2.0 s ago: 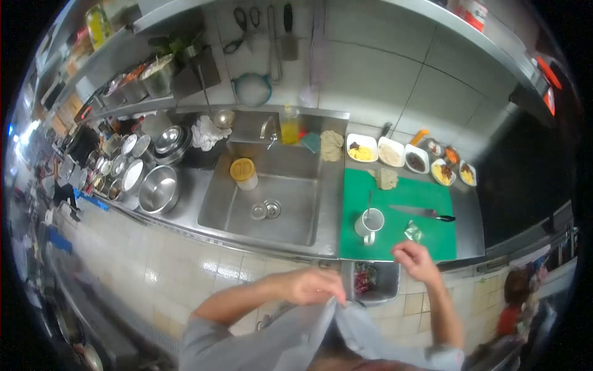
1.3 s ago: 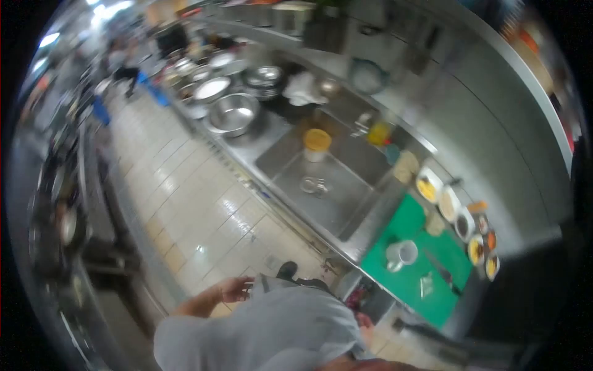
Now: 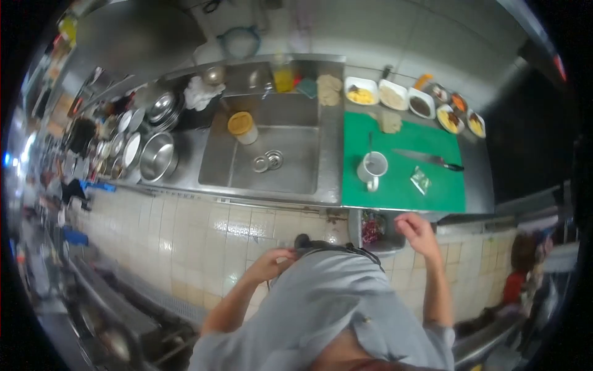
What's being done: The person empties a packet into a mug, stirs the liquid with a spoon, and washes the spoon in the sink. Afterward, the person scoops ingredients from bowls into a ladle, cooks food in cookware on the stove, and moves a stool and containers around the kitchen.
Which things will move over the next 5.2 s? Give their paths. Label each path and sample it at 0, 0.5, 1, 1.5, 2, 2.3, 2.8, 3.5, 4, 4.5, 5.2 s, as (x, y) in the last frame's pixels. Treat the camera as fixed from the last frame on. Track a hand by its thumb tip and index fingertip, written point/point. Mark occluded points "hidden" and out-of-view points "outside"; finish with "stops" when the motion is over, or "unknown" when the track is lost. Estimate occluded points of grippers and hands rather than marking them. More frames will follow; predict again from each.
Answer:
left hand: (294, 262)/(298, 258) (309, 259)/(308, 254) (319, 318)/(341, 308) (346, 318)/(357, 323) (347, 277)/(353, 280) (370, 289)/(379, 289) (353, 304)/(361, 302) (335, 320)/(335, 268) (323, 320)/(328, 316) (353, 324)/(371, 319) (299, 305)/(342, 281)
right hand: (400, 223)/(397, 223) (415, 244)/(413, 241) (395, 336)/(382, 336) (393, 318)/(385, 312) (386, 299)/(384, 292) (387, 300)/(390, 291) (374, 309)/(376, 297) (392, 272)/(387, 261) (364, 312)/(358, 305) (399, 213)/(399, 211) (418, 174)/(424, 163)

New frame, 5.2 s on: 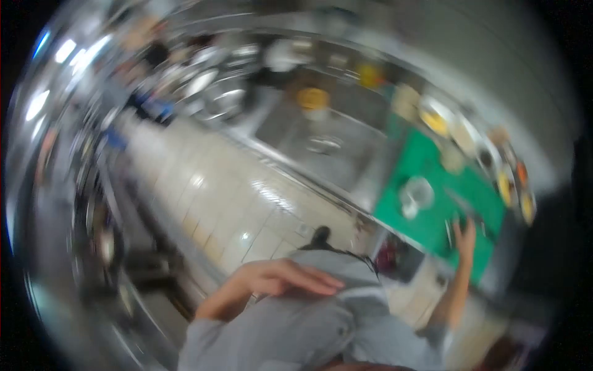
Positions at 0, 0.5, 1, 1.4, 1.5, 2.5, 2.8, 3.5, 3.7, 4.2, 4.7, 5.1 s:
small green foil packet: (452, 232) (456, 227) (457, 228) (459, 228) (464, 227) (435, 233) (432, 235) (433, 197) (426, 194) (430, 187) (429, 190) (428, 192)
left hand: (275, 289)/(329, 288) (256, 300)/(305, 270) (260, 282)/(311, 251) (345, 252)/(357, 239) (373, 243)/(377, 235) (434, 241)/(434, 242) (432, 231)/(432, 231) (423, 178)/(428, 170) (421, 187)/(430, 174) (420, 188)/(424, 180) stops
right hand: (455, 222)/(465, 215) (451, 233)/(461, 216) (449, 233)/(456, 219) (453, 234)/(460, 220) (457, 234)/(464, 219) (450, 253)/(454, 242) (438, 247)/(438, 233) (442, 202)/(446, 192) (434, 197)/(438, 184) (438, 197)/(441, 186) (437, 197)/(440, 191) (437, 198)/(439, 192)

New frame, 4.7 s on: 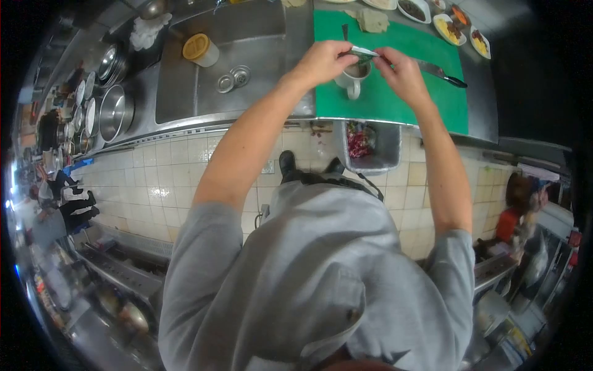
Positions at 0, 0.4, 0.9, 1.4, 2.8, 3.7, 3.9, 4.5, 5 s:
small green foil packet: (362, 56) (363, 58) (364, 55) (367, 56) (368, 56) (367, 42) (365, 42) (358, 47) (363, 48)
left hand: (354, 64)/(356, 51) (353, 61)/(353, 50) (355, 55)/(349, 47) (354, 58)/(351, 48) (354, 56)/(350, 49) (363, 56)/(351, 48) stops
right hand: (377, 59)/(377, 52) (377, 60)/(377, 54) (374, 66)/(375, 63) (374, 62)/(377, 62) (395, 85)/(396, 75) (413, 159)/(412, 156) (410, 164)/(408, 161) (407, 179)/(405, 177) (407, 179)/(404, 178)

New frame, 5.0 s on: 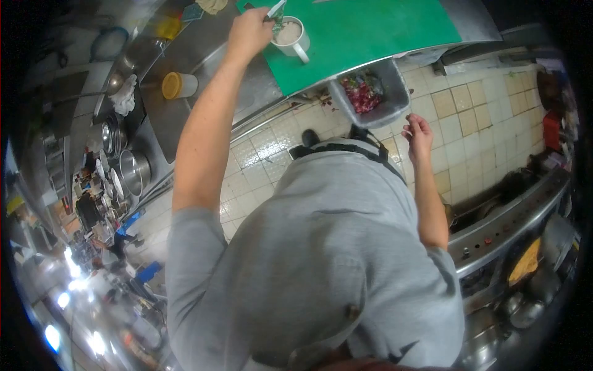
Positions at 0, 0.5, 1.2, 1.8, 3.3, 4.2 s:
metal spoon: (250, 6) (250, 6) (250, 6) (250, 6) (260, 22) (267, 24)
left hand: (281, 19)/(272, 13) (282, 15)/(271, 12) (277, 18)/(274, 12) (268, 17)/(261, 13) (266, 229)/(268, 231) (248, 207)/(248, 205)
right hand: (413, 117)/(410, 116) (411, 124)/(408, 123) (411, 126)/(408, 126) (412, 126)/(409, 126) (252, 24)/(265, 19) (267, 20)/(276, 16)

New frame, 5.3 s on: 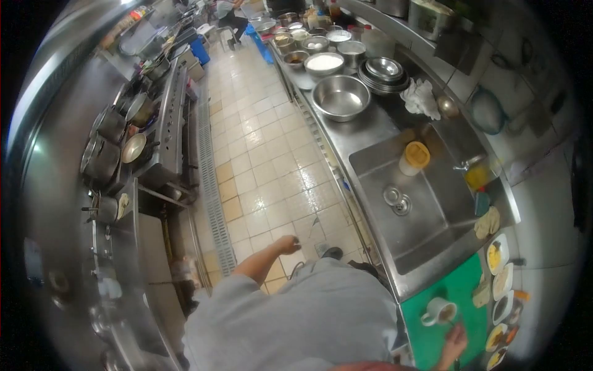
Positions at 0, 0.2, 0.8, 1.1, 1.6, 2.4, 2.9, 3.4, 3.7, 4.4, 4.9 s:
right hand: (458, 326)/(452, 331) (460, 321)/(453, 326) (457, 325)/(457, 323) (459, 321)/(452, 326) (457, 319)/(454, 320) (457, 322)/(456, 319) (456, 324)/(454, 321) (459, 325)/(457, 324) (457, 327)/(456, 324) (457, 343)/(454, 339) (460, 327)/(458, 325)

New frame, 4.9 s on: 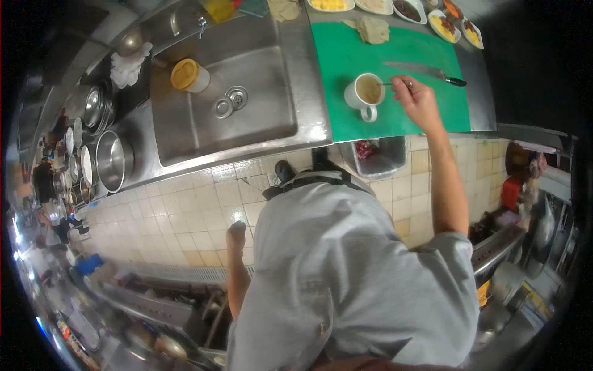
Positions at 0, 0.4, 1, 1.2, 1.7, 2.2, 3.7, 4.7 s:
metal spoon: (388, 84) (389, 84) (382, 88) (373, 90) (363, 58) (196, 55) (193, 43) (232, 66)
left hand: (241, 226)/(242, 227) (232, 205)/(230, 202) (173, 111)/(172, 108) (170, 80)/(173, 80) (203, 30)/(211, 32) (188, 57)/(201, 56) (198, 42)/(202, 42) (206, 39)/(208, 38)
right hand: (395, 82)/(393, 80) (397, 83)/(394, 83) (388, 85)/(386, 86) (380, 89)/(378, 90) (385, 80)/(383, 72) (192, 43)/(197, 45) (200, 40)/(200, 40) (250, 62)/(249, 64)

